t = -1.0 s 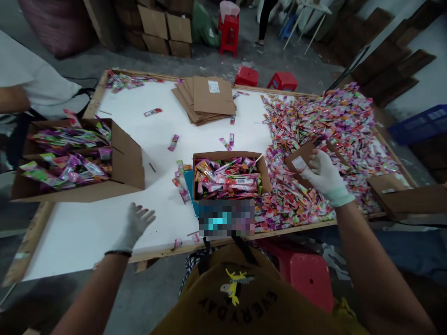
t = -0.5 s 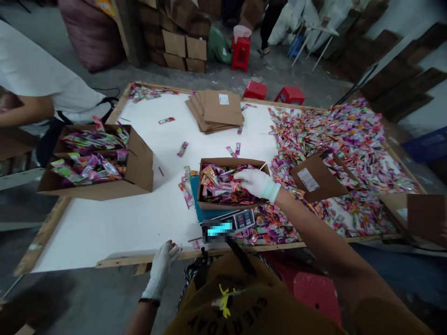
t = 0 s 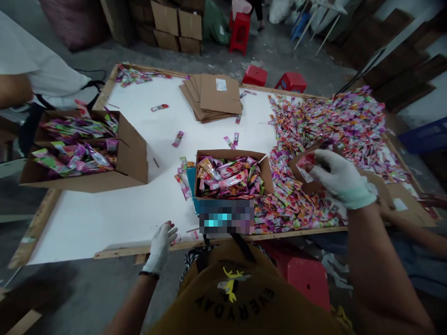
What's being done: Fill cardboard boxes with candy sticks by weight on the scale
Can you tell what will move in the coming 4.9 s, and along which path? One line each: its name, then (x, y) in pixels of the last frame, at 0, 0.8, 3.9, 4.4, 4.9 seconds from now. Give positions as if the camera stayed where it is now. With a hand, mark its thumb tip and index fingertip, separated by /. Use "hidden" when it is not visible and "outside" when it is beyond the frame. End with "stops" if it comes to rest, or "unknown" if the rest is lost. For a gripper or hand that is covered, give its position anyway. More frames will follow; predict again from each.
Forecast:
cardboard box of candy sticks: (318, 167) (318, 167) (308, 187) (236, 167) (231, 175)
wrapped candy stick: (306, 166) (237, 166) hidden hidden hidden
right hand: (306, 167)/(308, 155) (239, 167)/(235, 165) (324, 207)/(318, 202) (260, 188)/(257, 190) (306, 169)/(296, 164)

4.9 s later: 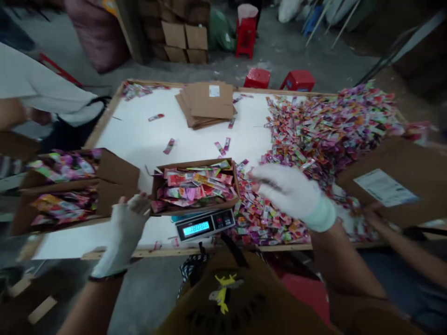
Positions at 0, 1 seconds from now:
left hand: (123, 202)/(141, 200) (130, 238)/(145, 232)
right hand: (252, 189)/(243, 182) (201, 185)/(197, 181)

